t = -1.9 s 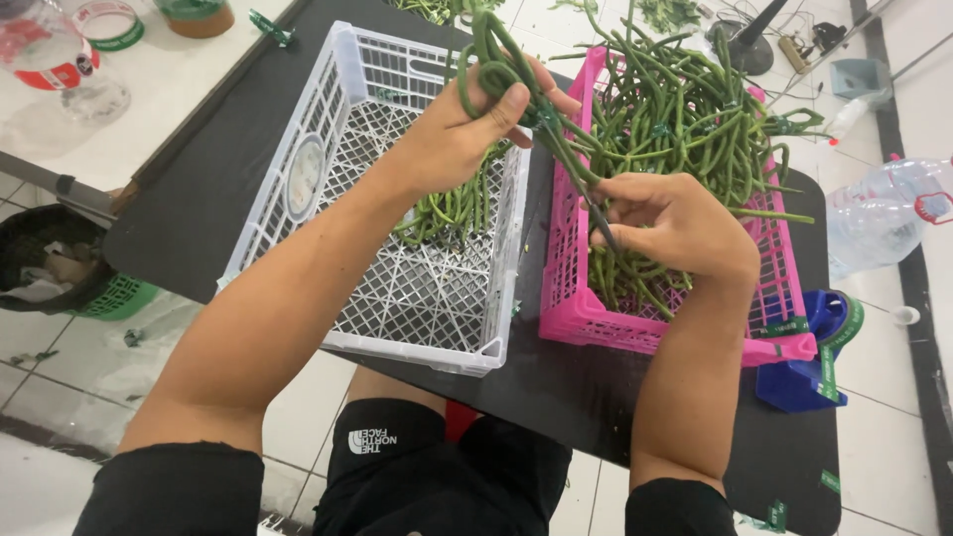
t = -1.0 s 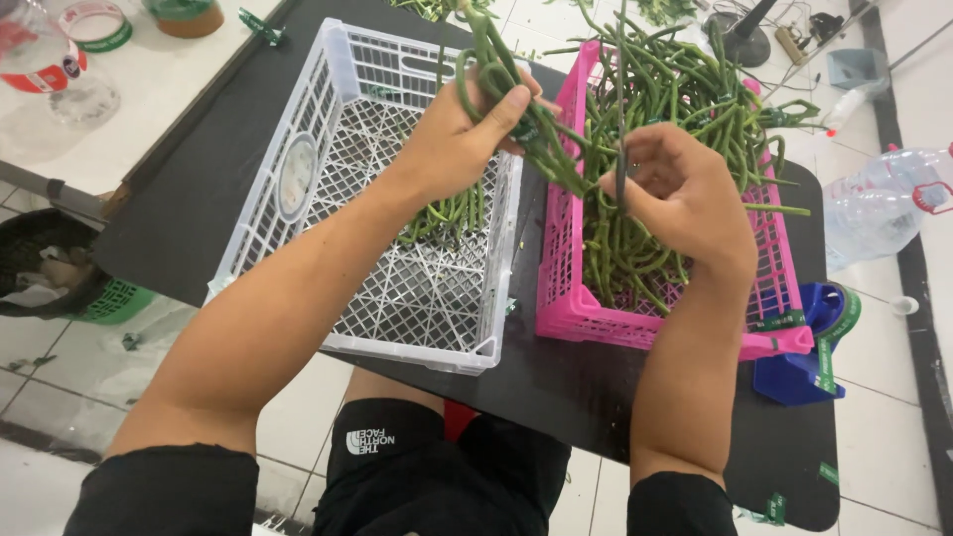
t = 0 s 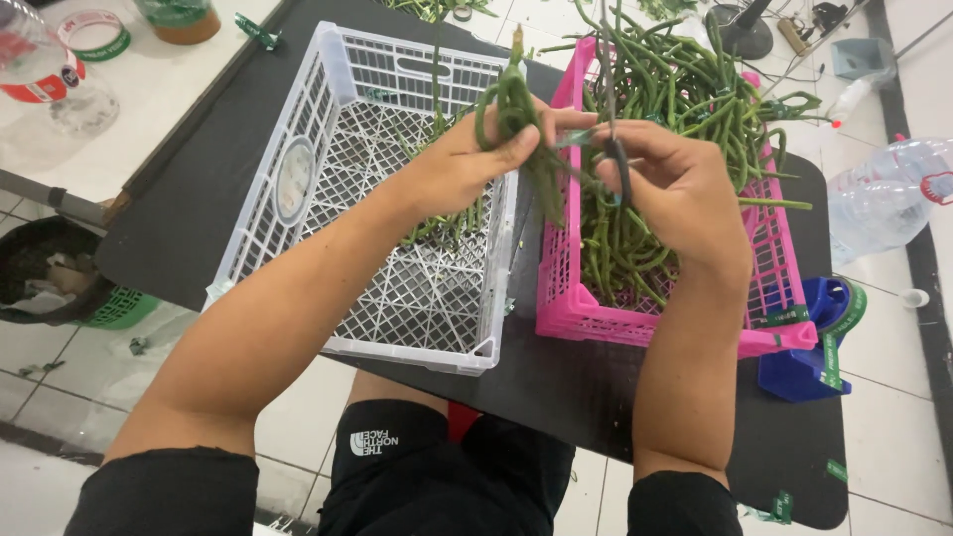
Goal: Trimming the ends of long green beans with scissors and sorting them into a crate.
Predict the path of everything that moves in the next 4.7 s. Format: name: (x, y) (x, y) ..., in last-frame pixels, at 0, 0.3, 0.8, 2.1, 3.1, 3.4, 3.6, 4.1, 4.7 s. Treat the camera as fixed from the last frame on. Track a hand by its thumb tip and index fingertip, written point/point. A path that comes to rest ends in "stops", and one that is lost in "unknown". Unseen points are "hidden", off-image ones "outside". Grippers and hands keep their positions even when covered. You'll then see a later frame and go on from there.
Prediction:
scissors with black and blue handles: (614, 131) (594, 159) (520, 220) (515, 358) (777, 197) (766, 202) (770, 195) (762, 194) (775, 188)
looped bundle of long green beans: (524, 134) (455, 86) (447, 169) (447, 176) (457, 174) (448, 185) stops
thin bundle of long green beans: hidden hidden hidden hidden hidden hidden hidden (672, 99) (672, 69)
green tape band: (575, 138) (587, 184) (516, 244) hidden (554, 297) stops
left hand: (545, 134)/(558, 149) (474, 60)/(477, 78) (430, 160)/(415, 108) (429, 160)/(407, 126) (498, 132)/(475, 97) (573, 144)/(551, 148) (640, 104)/(618, 110) (665, 101)/(630, 111) (672, 86)/(658, 75)
right hand: (602, 166)/(596, 133) (596, 202)/(586, 207) (526, 244)/(528, 257) (505, 364)/(500, 333) (752, 230)/(746, 216) (748, 227)/(741, 212) (751, 226)/(742, 212) (751, 223)/(736, 213) (753, 220)/(745, 217)

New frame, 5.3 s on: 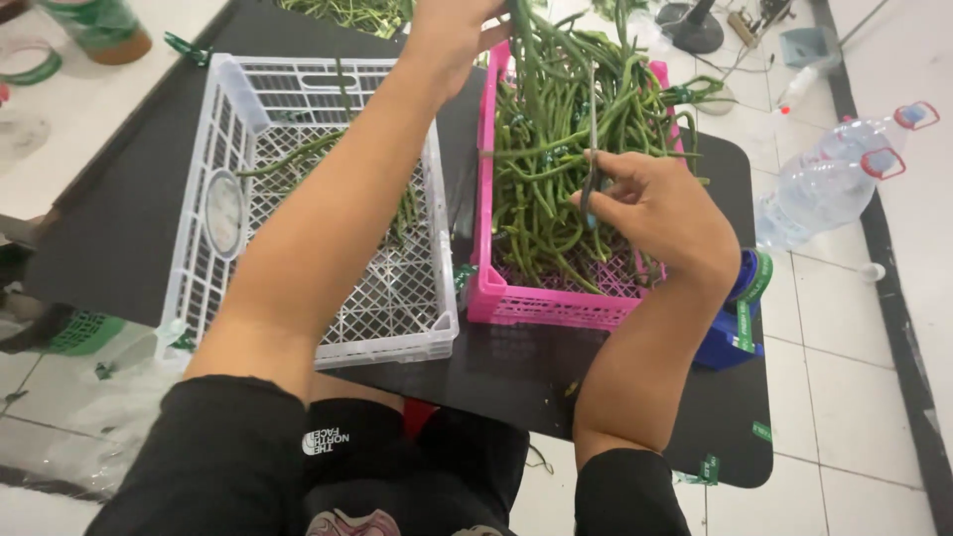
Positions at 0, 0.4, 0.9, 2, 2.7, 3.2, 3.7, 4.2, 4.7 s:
scissors with black and blue handles: (593, 155) (509, 159) (481, 149) (465, 171) (460, 163) (485, 126) (448, 164) (436, 164) (436, 166)
thin bundle of long green beans: (477, 63) (377, 70) (394, 69) (374, 90) (375, 94) (379, 101) (401, 135) stops
green tape band: hidden (380, 74) (401, 82) (394, 96) (398, 103) (393, 111) (424, 144) hidden hidden
right hand: (576, 195)/(584, 148) (508, 198)/(505, 157) (493, 190)/(486, 158) (480, 201)/(467, 170) (472, 192)/(462, 161) (466, 160)/(480, 148) (444, 205)/(448, 164) (436, 206)/(443, 169) (433, 211)/(447, 179)

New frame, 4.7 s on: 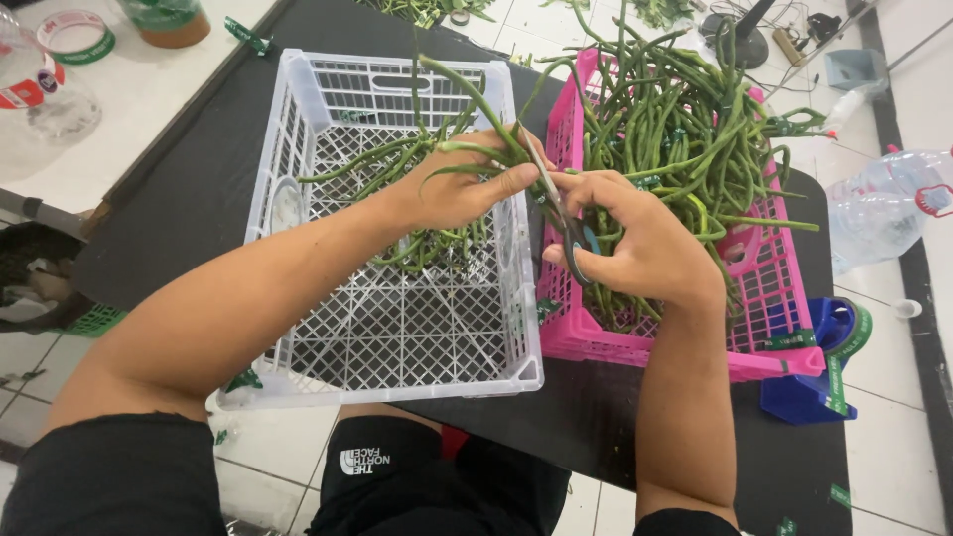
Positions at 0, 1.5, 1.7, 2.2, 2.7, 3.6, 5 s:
scissors with black and blue handles: (557, 205) (572, 194) (584, 183) (597, 174) (613, 174) (617, 182) (630, 205)
thin bundle of long green beans: (526, 170) (495, 148) (435, 146) (440, 189) (407, 140) stops
green tape band: hidden (469, 157) (482, 174) (515, 218) (546, 260) (549, 303) (561, 238)
left hand: (541, 167)/(550, 166) (498, 119)/(490, 148) (449, 90)/(419, 117) (445, 142)/(421, 153) (514, 252)/(569, 258) (539, 300)/(545, 296) (572, 227)/(567, 224)
right hand: (550, 255)/(567, 220) (551, 243)/(561, 222) (558, 221)/(578, 205) (566, 210)/(600, 197) (580, 198)/(611, 187) (584, 199)/(619, 189) (595, 236)/(623, 222)

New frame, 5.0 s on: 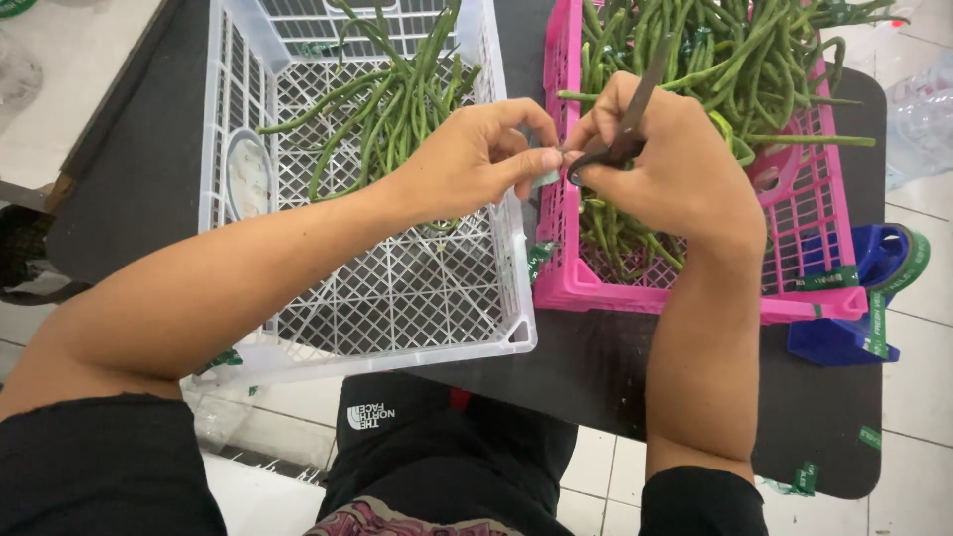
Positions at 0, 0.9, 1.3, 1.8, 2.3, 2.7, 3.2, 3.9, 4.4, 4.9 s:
scissors with black and blue handles: (628, 127) (554, 176) (585, 121) (528, 229) (519, 251) (524, 241) (523, 304) (756, 61) (636, 48) outside
folded bundle of long green beans: hidden hidden hidden hidden hidden hidden hidden (695, 108) (652, 105) (685, 55)
white plastic crate: (362, 182) (337, 180) (315, 166) (311, 167) (308, 165) (301, 161) (307, 166) (323, 187) (345, 188) (342, 186)
green tape band: (546, 174) (521, 227) (530, 154) hidden hidden hidden hidden hidden hidden hidden
left hand: (559, 160)/(554, 156) (476, 187)/(482, 192) (448, 161)/(455, 163) (452, 148)/(457, 153) (453, 140)/(453, 146) (457, 134)/(452, 137) (474, 140)/(461, 141) (497, 171)/(485, 173) (519, 207)/(506, 203) (518, 177)/(509, 173)
right hand: (587, 169)/(619, 149) (552, 226)/(538, 225) (548, 168)/(539, 165) (521, 263)/(504, 249) (530, 303)/(546, 288) (533, 286)/(541, 266) (519, 339)/(522, 323) (681, 82)/(715, 90) (642, 88)/(662, 71) outside/(745, 6)

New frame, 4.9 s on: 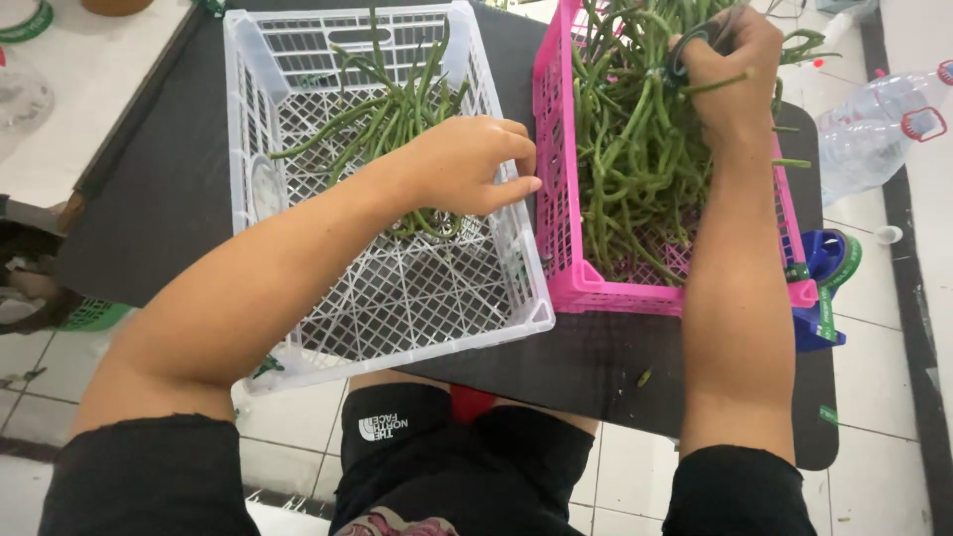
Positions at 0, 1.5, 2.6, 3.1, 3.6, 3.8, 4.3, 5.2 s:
scissors with black and blue handles: (700, 40) (606, 111) (602, 133) (629, 102) (617, 126) (608, 137) (598, 177) (600, 173)
folded bundle of long green beans: (663, 89) (562, 144) (527, 128) (507, 107) (477, 117) (469, 115) (507, 105) (508, 83)
green tape band: (667, 85) hidden (533, 143) (512, 121) (476, 131) (467, 130) (514, 116) (517, 91)
left hand: (537, 187)/(525, 185) (552, 163)/(561, 128) (533, 118)/(544, 84) (506, 97)/(509, 84) (491, 100)/(488, 90) (491, 53)/(511, 79) (503, 65)/(514, 63) (487, 36)/(490, 43)
right hand: (677, 37)/(709, 52) (548, 142)/(578, 127) (596, 165)/(606, 161) (625, 132)/(649, 140) (611, 189)/(581, 121) (606, 198)/(571, 121) (603, 230)/(580, 180) (608, 211)/(594, 173)

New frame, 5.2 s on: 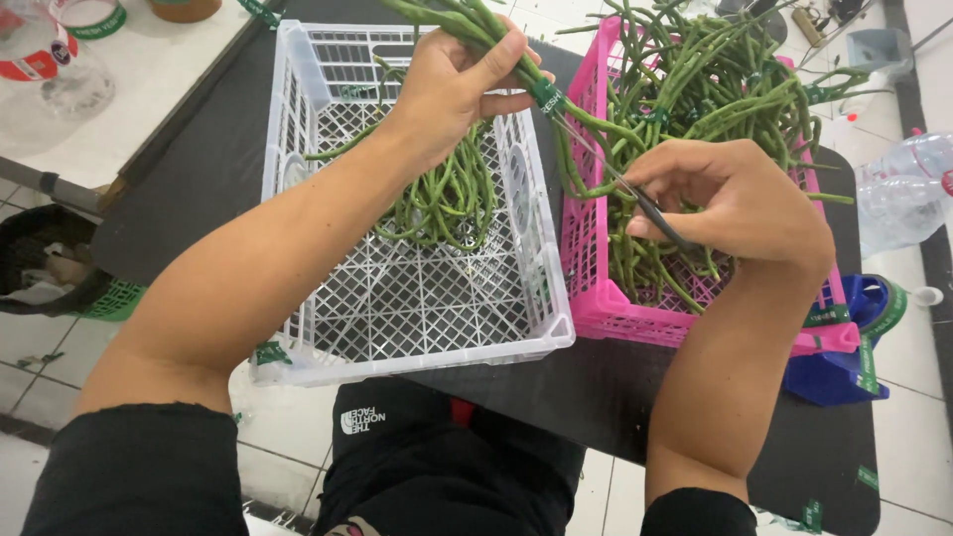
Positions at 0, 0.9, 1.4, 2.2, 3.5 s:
scissors with black and blue handles: (628, 188) (629, 167) (622, 177) (649, 142) (567, 230)
folded bundle of long green beans: (539, 89) (549, 79) (547, 97) (561, 153) (449, 162)
green tape band: (548, 98) (558, 85) (556, 109) (569, 184) hidden
left hand: (522, 40)/(524, 51) (532, 47)/(537, 64) (532, 56)/(529, 63) (573, 120)/(566, 132) (458, 137)/(444, 164)
right hand: (634, 227)/(621, 188) (637, 205)/(623, 169) (619, 212)/(617, 171) (601, 171)/(628, 158) (581, 273)/(580, 261)

